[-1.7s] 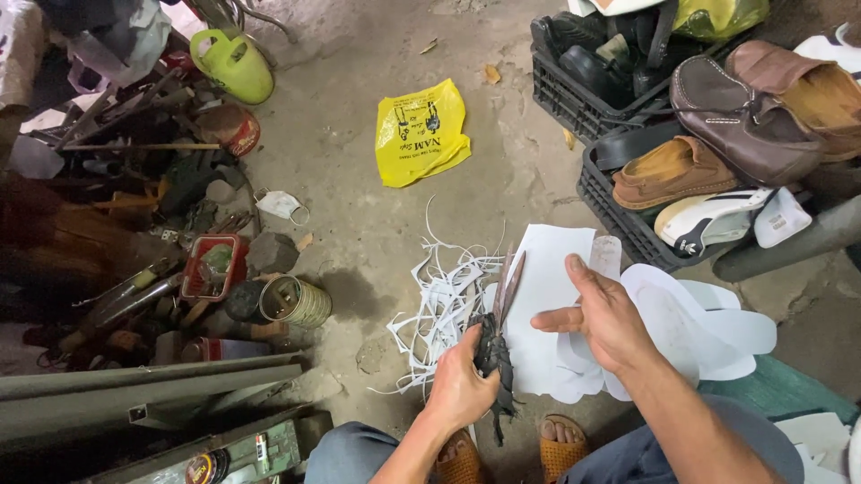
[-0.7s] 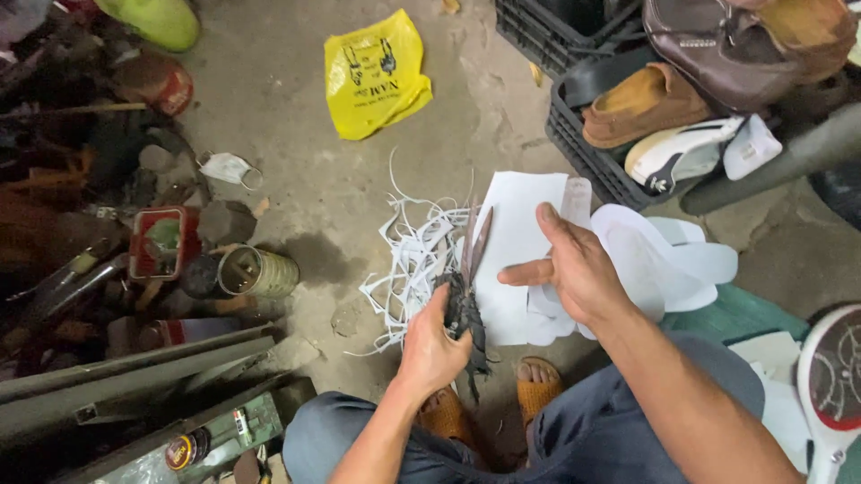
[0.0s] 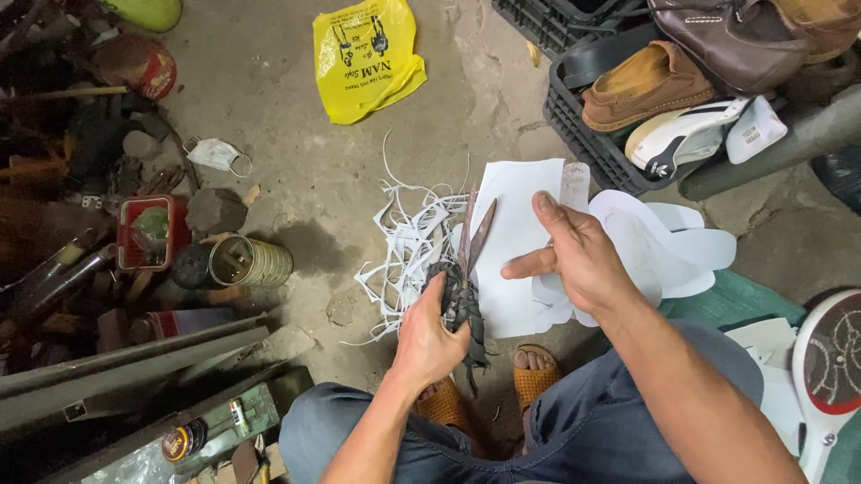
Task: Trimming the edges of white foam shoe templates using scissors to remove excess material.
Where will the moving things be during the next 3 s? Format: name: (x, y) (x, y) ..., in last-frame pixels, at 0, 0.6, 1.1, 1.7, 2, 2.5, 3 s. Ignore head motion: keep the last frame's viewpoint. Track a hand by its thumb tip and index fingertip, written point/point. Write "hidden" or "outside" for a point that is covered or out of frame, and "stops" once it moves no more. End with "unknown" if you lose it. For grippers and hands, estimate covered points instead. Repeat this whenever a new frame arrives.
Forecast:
large scissors with black wrapped handles: (463, 274) (425, 275) (442, 277) (460, 275) stops
white foam sheet with traced insole outline: (515, 245) (502, 230) (507, 244) (519, 248) (517, 243) (518, 243) (517, 233)
left hand: (463, 323)/(444, 275) (438, 316)/(438, 281) (441, 314)/(433, 269) (463, 311)/(452, 270) (463, 312)/(460, 293) (461, 314)/(451, 273) (458, 315)/(437, 261)
right hand: (540, 190)/(535, 225) (532, 198)/(500, 198) (533, 200)/(511, 206) (541, 195)/(557, 230) (543, 192)/(540, 216) (544, 191)/(552, 227) (545, 195)/(551, 222)

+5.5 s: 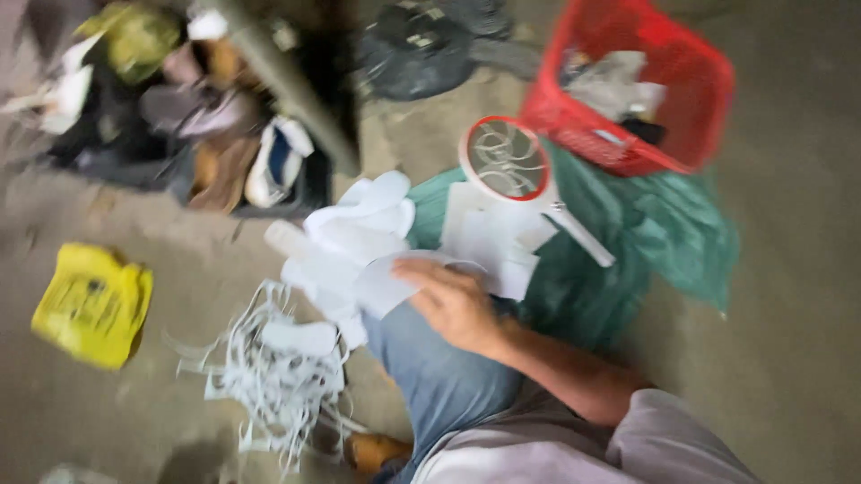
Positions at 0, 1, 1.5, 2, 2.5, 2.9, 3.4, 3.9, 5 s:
large scissors with black wrapped handles: hidden outside outside outside outside (229, 463) outside outside (246, 438)
white foam sheet with traced insole outline: (397, 280) (222, 478) (190, 397) (188, 380) (144, 349) (146, 315) (200, 443) (211, 449) (202, 412)
left hand: (237, 455)/(219, 459) outside outside (223, 476)/(203, 479) outside (261, 467)/(251, 467) outside (233, 475)/(218, 474) (279, 466)/(248, 451)
right hand: (408, 288)/(392, 275) (164, 462)/(189, 451) (171, 361)/(183, 366) (187, 347)/(192, 357) (178, 399)/(199, 400) (168, 364)/(191, 368) (232, 449)/(253, 452) (196, 436)/(165, 426) (203, 401)/(151, 371)

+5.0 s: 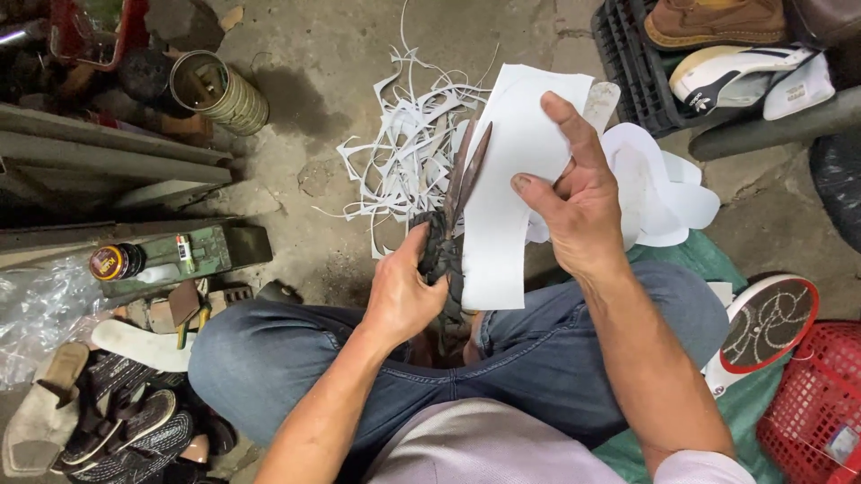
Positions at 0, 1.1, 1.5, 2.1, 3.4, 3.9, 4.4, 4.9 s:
white foam sheet with traced insole outline: (509, 186) (500, 188) (495, 197) (500, 198) (497, 210) (504, 207) (522, 211) (539, 206)
right hand: (518, 179)/(551, 105) (508, 187)/(531, 116) (506, 197)/(525, 122) (511, 202)/(521, 132) (507, 210)/(507, 165) (514, 207)/(514, 165) (529, 209)/(520, 164) (544, 204)/(554, 132)

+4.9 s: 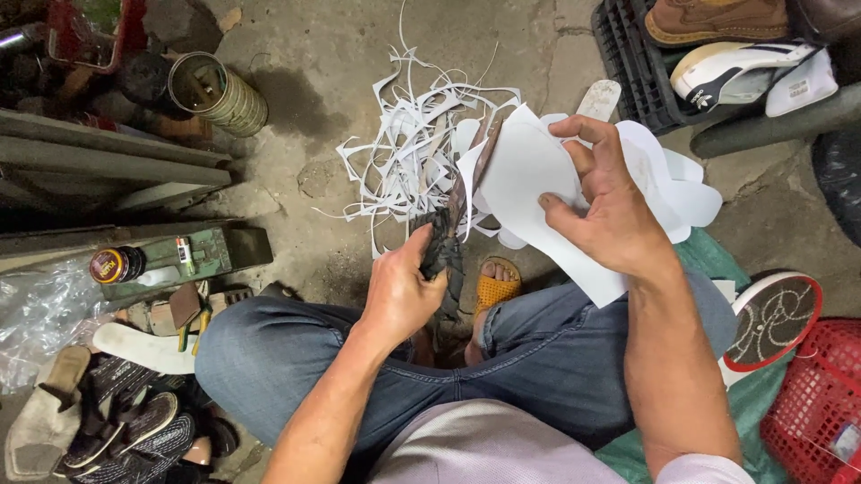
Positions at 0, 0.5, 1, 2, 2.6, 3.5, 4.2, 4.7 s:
large scissors with black wrapped handles: (456, 215) (454, 211) (458, 214) (457, 233) (410, 193) (462, 215) (451, 207) (451, 208)
white foam sheet with traced insole outline: (541, 206) (537, 216) (548, 217) (562, 228) (500, 149) (618, 207) (600, 208) (597, 211)
left hand: (441, 269)/(438, 229) (445, 273)/(428, 217) (437, 272)/(433, 227) (446, 279)/(438, 235) (411, 250)/(401, 219) (469, 266)/(447, 218) (460, 263)/(440, 212) (461, 264)/(428, 208)
right hand: (546, 204)/(555, 131) (534, 217)/(538, 152) (545, 211)/(548, 149) (536, 216)/(540, 151) (476, 225)/(464, 235) (525, 176)/(502, 195) (498, 191)/(502, 166) (492, 206)/(499, 170)

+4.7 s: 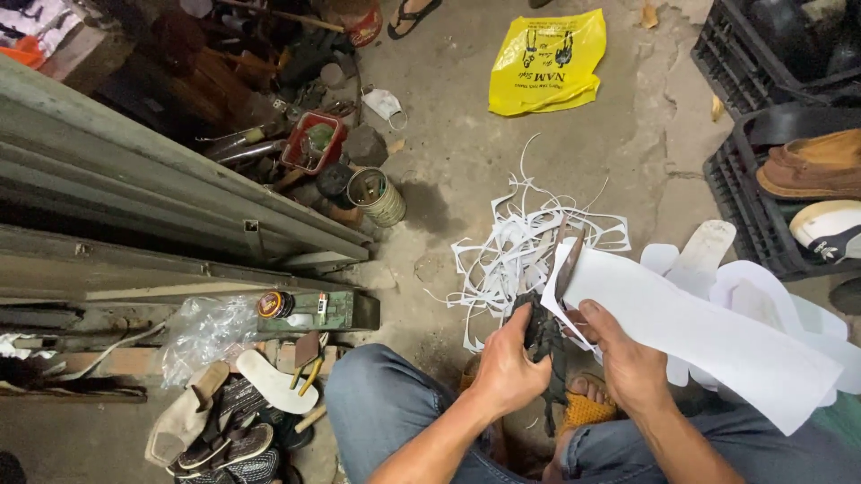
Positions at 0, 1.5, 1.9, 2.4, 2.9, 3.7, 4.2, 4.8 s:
large scissors with black wrapped handles: (549, 304) (335, 135) (555, 304) (571, 316) (568, 316) (562, 303) (563, 306) (572, 304)
white foam sheet with traced insole outline: (693, 329) (770, 311) (797, 318) (799, 322) (733, 331) (724, 335) (736, 331) (734, 298)
left hand: (552, 354)/(528, 301) (393, 177)/(390, 167) (544, 349)/(540, 304) (554, 363)/(557, 320) (566, 360)/(556, 311) (571, 354)/(564, 307) (564, 353)/(565, 317) (571, 351)/(568, 315)
right hand: (587, 307)/(597, 278) (661, 272)/(649, 273) (685, 267)/(665, 264) (677, 269)/(666, 258) (619, 293)/(623, 275) (607, 296)/(603, 292) (609, 298)/(616, 279) (626, 290)/(630, 277)

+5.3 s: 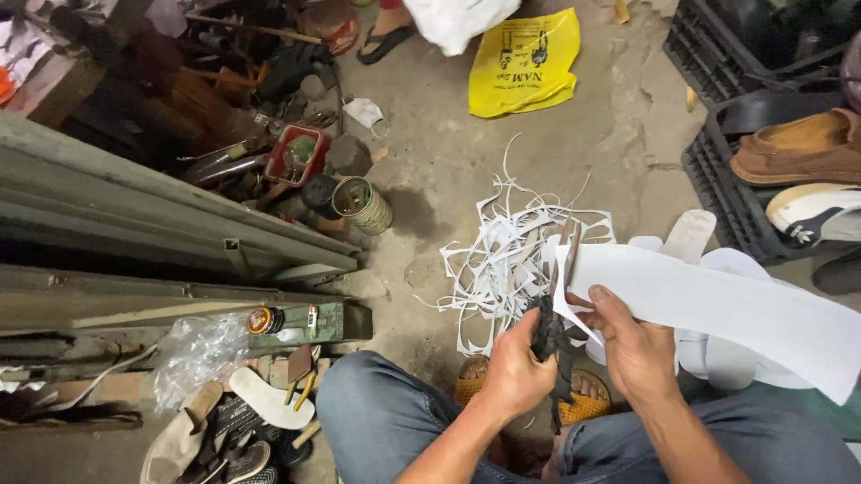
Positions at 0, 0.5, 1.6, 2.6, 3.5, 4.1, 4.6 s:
large scissors with black wrapped handles: (557, 302) (555, 313) (558, 314) (564, 322) (563, 318) (564, 327) (560, 327)
white foam sheet with traced insole outline: (710, 304) (735, 309) (736, 313) (767, 282) (758, 266) (764, 248) (741, 243)
left hand: (556, 350)/(557, 335) (561, 357)/(551, 316) (567, 353)/(558, 310) (554, 376)/(558, 332) (557, 377)/(554, 329) (538, 379)/(548, 344) (546, 378)/(549, 335)
right hand: (595, 292)/(604, 268) (601, 289)/(605, 276) (593, 292)/(604, 280) (618, 287)/(628, 275) (615, 289)/(627, 270) (626, 292)/(640, 267) (616, 297)/(625, 275)

